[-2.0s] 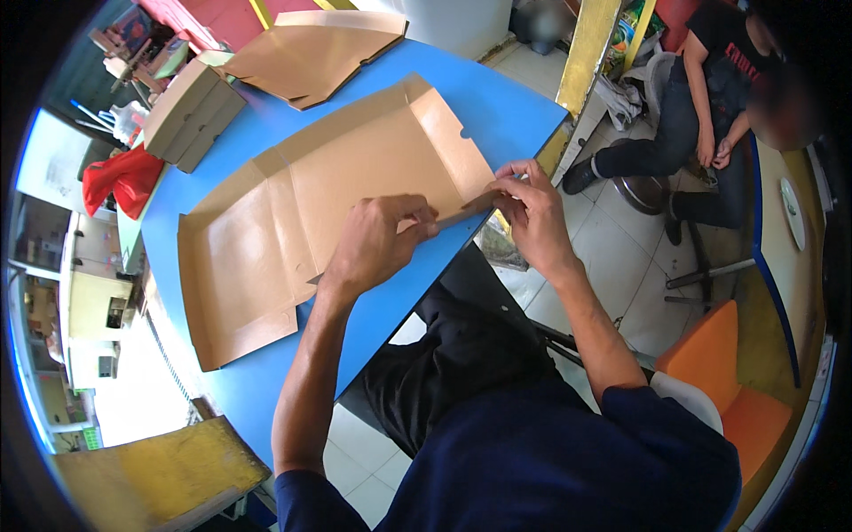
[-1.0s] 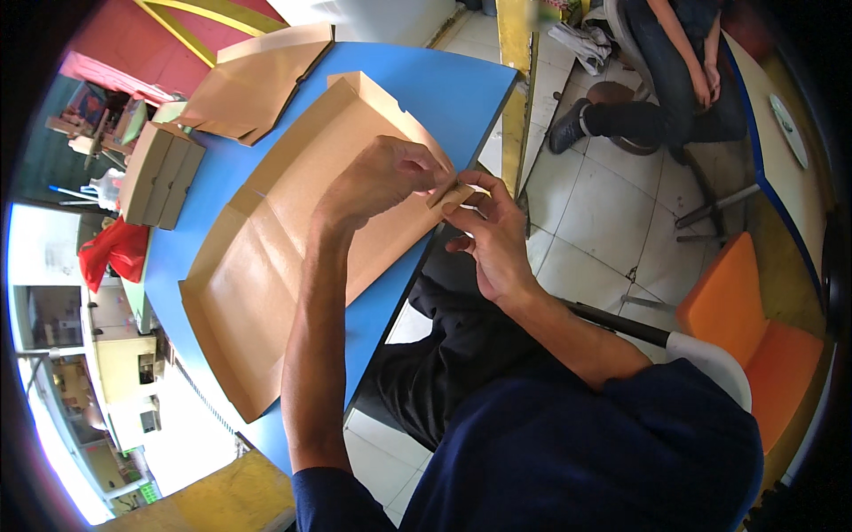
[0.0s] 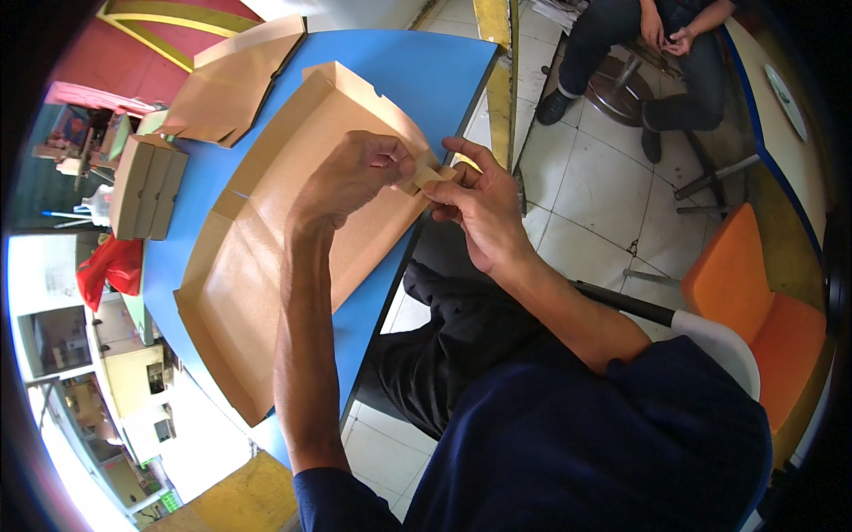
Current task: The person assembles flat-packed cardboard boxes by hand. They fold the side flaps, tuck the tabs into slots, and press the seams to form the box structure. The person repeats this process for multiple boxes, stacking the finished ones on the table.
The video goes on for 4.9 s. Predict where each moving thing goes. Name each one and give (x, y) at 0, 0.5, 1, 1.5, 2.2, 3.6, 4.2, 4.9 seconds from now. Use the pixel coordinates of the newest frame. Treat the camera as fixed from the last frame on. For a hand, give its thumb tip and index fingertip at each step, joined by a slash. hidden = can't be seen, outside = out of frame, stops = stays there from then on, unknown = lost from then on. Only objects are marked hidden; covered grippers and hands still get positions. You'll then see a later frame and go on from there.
brown cardboard box: (286, 219) (289, 223) (306, 261) (247, 310) (257, 323) (257, 324) (257, 320) (233, 318)
left hand: (411, 168)/(407, 174) (419, 162)/(420, 167) (440, 297)/(456, 283) (417, 328)/(382, 316) (366, 363)/(372, 386) (337, 353)/(344, 371) (342, 348)/(341, 341) (317, 372)/(316, 372)
right hand: (427, 188)/(441, 149) (425, 175)/(439, 135) (480, 108)/(481, 83) (363, 277)/(368, 257) (365, 305)/(369, 288) (347, 346)/(339, 313) (342, 341)/(329, 300) (346, 382)/(318, 346)

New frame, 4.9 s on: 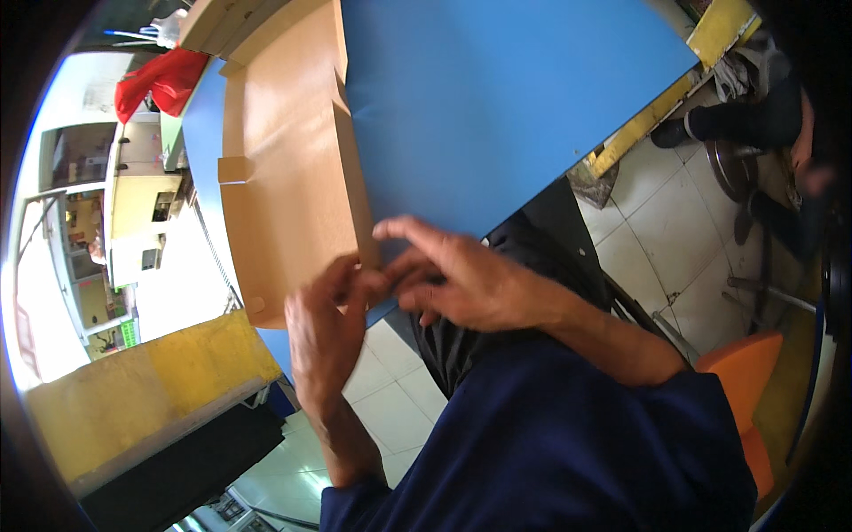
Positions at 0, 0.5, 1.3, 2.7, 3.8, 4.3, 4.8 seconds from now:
brown cardboard box: (290, 166) (353, 172) (369, 130) (366, 129) (378, 154) (343, 138) (337, 164)
left hand: (365, 270)/(361, 268) (267, 374)/(266, 357) (503, 180)/(509, 167) (548, 117)/(526, 128) (523, 250)/(561, 250) (466, 327)/(452, 263) (484, 271)/(483, 276)
right hand: (399, 298)/(382, 240) (519, 145)/(504, 133) (602, 149)/(587, 131) (554, 165)/(579, 135) (651, 95)/(653, 76) (552, 205)/(547, 178) (491, 227)/(492, 211)

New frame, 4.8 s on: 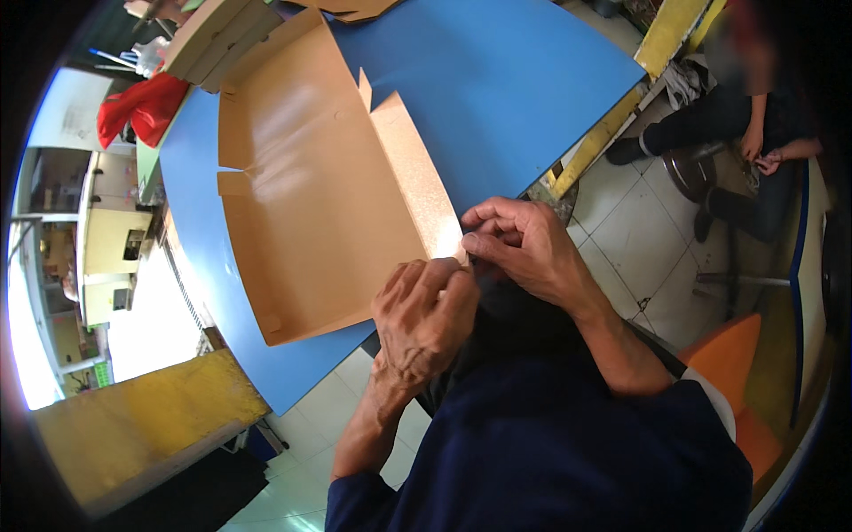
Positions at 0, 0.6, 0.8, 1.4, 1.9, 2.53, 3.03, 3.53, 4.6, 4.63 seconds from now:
brown cardboard box: (326, 186) (319, 184) (322, 175) (314, 174) (316, 171) (320, 175) (322, 171) (332, 177) (355, 192) (355, 192)
left hand: (465, 281)/(465, 284) (408, 276)/(402, 292) (412, 258)/(400, 282) (407, 266)/(398, 285) (421, 286)/(420, 275) (428, 278)/(420, 280) (440, 256)/(438, 256) (443, 253)/(441, 245) (276, 252)/(230, 232) (281, 245)/(234, 226)
right hand: (469, 239)/(468, 227) (435, 263)/(437, 238) (431, 263)/(430, 231) (426, 274)/(429, 229) (429, 272)/(432, 223) (423, 283)/(424, 220) (455, 247)/(454, 194) (461, 241)/(458, 173) (497, 196)/(498, 128) (479, 175)/(484, 115)

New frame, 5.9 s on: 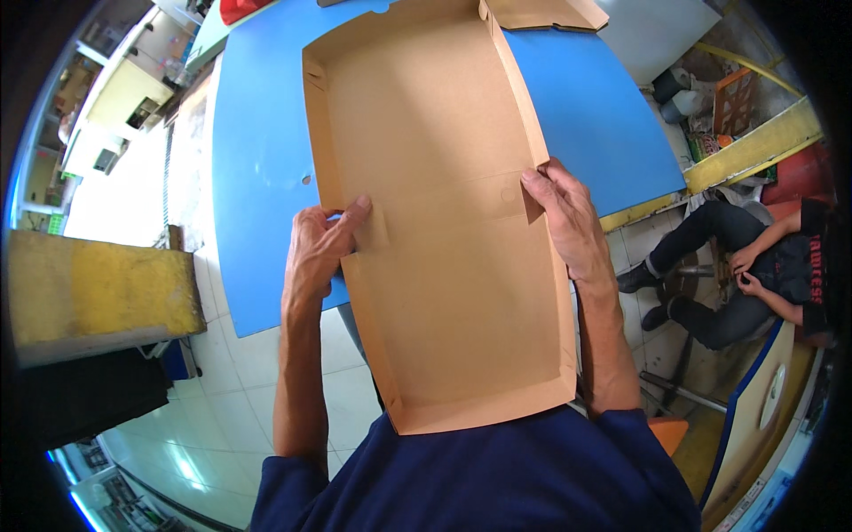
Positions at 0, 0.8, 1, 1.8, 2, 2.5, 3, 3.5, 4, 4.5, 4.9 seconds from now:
brown cardboard box: (439, 219) (461, 266) (465, 165) (440, 72) (442, 49) (437, 46) (442, 37) (436, 39) (438, 46) (472, 67) (498, 68)
left hand: (368, 195)/(364, 217) (358, 270)/(345, 256) (358, 194)/(363, 183) (525, 83)/(521, 92) (535, 68)/(527, 75) (504, 72)/(501, 75) (507, 69)/(506, 72) (498, 70)/(504, 72) (504, 76)/(510, 76) (386, 53)/(361, 53) (428, 85)/(417, 83)
right hand: (535, 161)/(522, 181) (561, 233)/(559, 201) (559, 174)/(551, 149) (514, 98)/(516, 88) (514, 83)/(514, 66) (528, 73)/(527, 65) (522, 77)/(523, 62) (518, 76)/(522, 63) (531, 73)/(537, 72) (565, 89)/(564, 89) (530, 69)/(530, 63)

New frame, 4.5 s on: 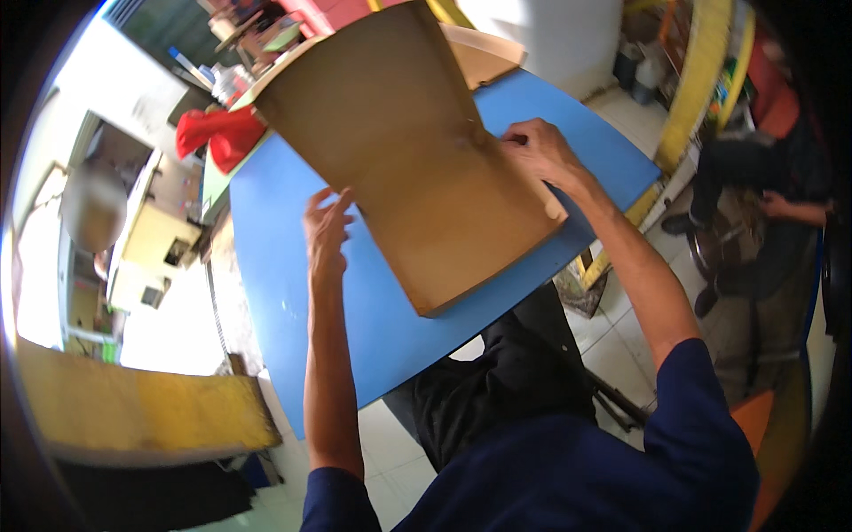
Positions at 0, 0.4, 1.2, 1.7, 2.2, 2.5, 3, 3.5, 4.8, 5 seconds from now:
brown cardboard box: (419, 166) (434, 161) (439, 146) (425, 145) (432, 142) (432, 144) (433, 143) (421, 150) (418, 169) (433, 168)
left hand: (343, 188)/(327, 191) (387, 202)/(381, 200) (390, 215)/(378, 204) (391, 214)/(385, 206) (391, 212)/(390, 206) (392, 216)/(386, 207) (392, 213)/(386, 203) (381, 213)/(376, 201) (371, 223)/(345, 186) (384, 211)/(360, 184)
right hand: (503, 147)/(504, 146) (458, 150)/(458, 143) (405, 197)/(413, 202) (396, 198)/(401, 200) (407, 194)/(402, 192) (402, 200)/(400, 197) (401, 199)/(395, 194) (389, 207)/(387, 199) (426, 190)/(437, 186) (507, 114)/(520, 107)

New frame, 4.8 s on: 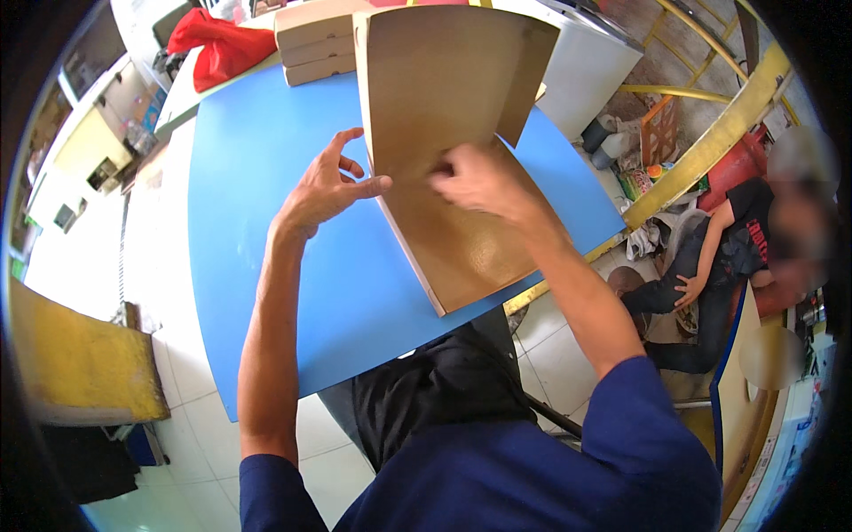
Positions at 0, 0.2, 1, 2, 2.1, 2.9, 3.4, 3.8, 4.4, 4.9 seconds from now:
brown cardboard box: (453, 153) (459, 158) (440, 210) (421, 186) (408, 182) (449, 138) (447, 77) outside (318, 3) (331, 4)
left hand: (388, 185)/(365, 140) (397, 179)/(376, 145) (341, 179)/(352, 158) (355, 240)/(344, 222) (363, 230)/(368, 215) (339, 186)/(372, 171) (406, 109)/(370, 97) (394, 142)/(392, 143) (392, 151)/(391, 153) (394, 149)/(393, 152)
right hand: (442, 175)/(448, 176) (534, 141)/(543, 139) (518, 172)/(514, 145) (487, 244)/(500, 198) (474, 253)/(491, 199) (513, 199)/(528, 159) (482, 131)/(474, 99) (404, 16)/outside (338, 22)/outside (430, 69)/(439, 47)

